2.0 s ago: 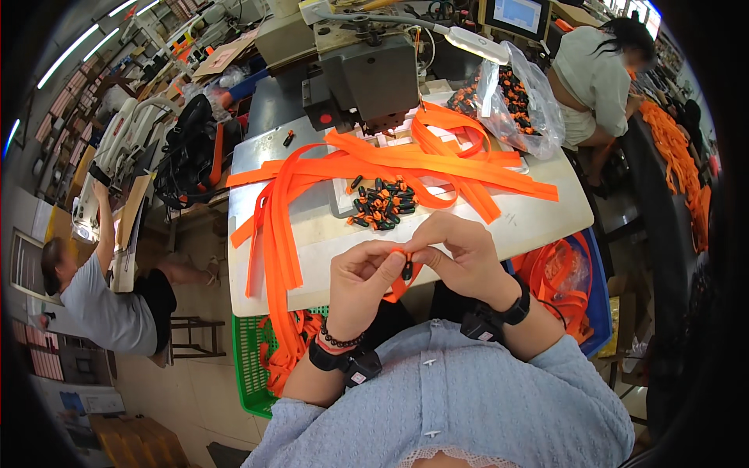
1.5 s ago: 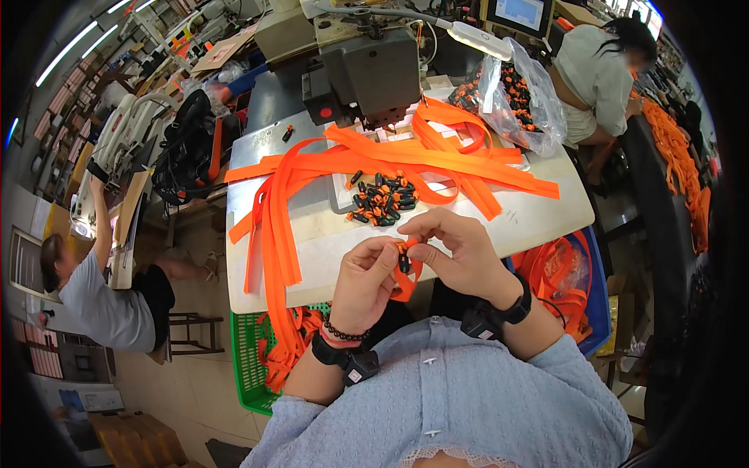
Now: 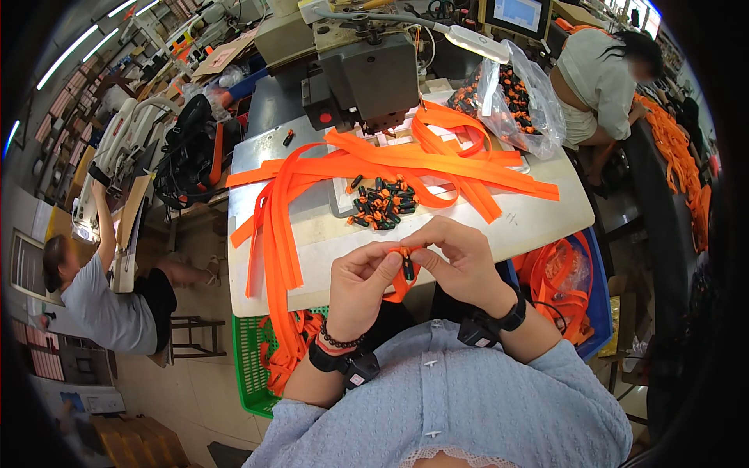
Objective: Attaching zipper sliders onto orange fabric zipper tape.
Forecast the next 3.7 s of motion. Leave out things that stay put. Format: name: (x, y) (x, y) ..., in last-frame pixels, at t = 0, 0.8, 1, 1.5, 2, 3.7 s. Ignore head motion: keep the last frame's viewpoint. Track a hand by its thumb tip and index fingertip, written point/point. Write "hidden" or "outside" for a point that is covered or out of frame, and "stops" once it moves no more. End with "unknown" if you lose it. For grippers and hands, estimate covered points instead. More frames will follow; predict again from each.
orange zipper tape: (400, 284) (402, 285) (401, 287) (401, 287) (401, 288) (423, 256)
black and orange zipper slider: (407, 266) (412, 267) (411, 270) (413, 271) (409, 277) (422, 288)
left hand: (394, 257)/(400, 245) (400, 258)/(405, 248) (400, 262)/(404, 251) (402, 260)/(408, 252) (401, 264)/(404, 257) (412, 271)/(424, 276)
right hand: (415, 256)/(407, 243) (418, 260)/(413, 242) (418, 261)/(411, 252) (421, 261)/(415, 242) (415, 265)/(410, 258) (424, 228)/(416, 222)

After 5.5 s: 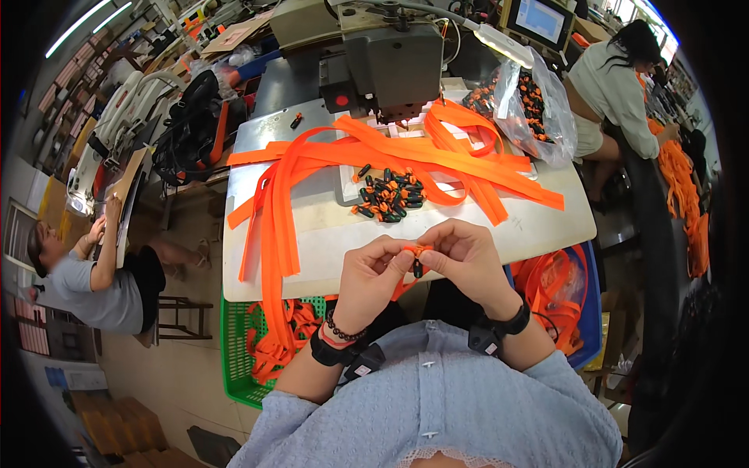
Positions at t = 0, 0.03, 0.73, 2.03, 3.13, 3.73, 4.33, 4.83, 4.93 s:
orange zipper tape: (406, 281) (406, 280) (398, 279) (404, 280) (387, 294) (198, 344) hidden hidden hidden
black and orange zipper slider: (418, 266) (417, 265) (411, 261) (416, 271) (351, 357) (196, 321) hidden hidden hidden
left hand: (410, 251)/(416, 247) (410, 251)/(416, 248) (400, 246)/(408, 248) (409, 257)/(415, 250) (329, 352)/(342, 339) (179, 335)/(178, 329) unknown
right hand: (423, 257)/(421, 241) (423, 256)/(421, 241) (421, 252)/(425, 231) (422, 257)/(422, 249) (487, 190)/(481, 193) (472, 199)/(468, 199) (467, 196)/(466, 198) (454, 204)/(453, 206) (445, 209)/(445, 211)

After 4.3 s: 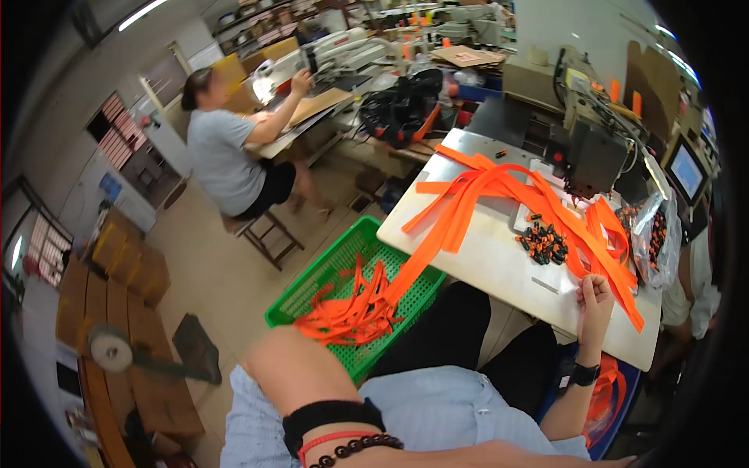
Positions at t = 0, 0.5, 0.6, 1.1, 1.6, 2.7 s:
orange zipper tape: hidden hidden hidden hidden (459, 190) (469, 243)
right hand: (589, 277)/(586, 279) (578, 277)/(576, 279) (572, 276)/(570, 278) (575, 276)/(573, 277) (573, 280)/(572, 282) (525, 320)/(527, 308)

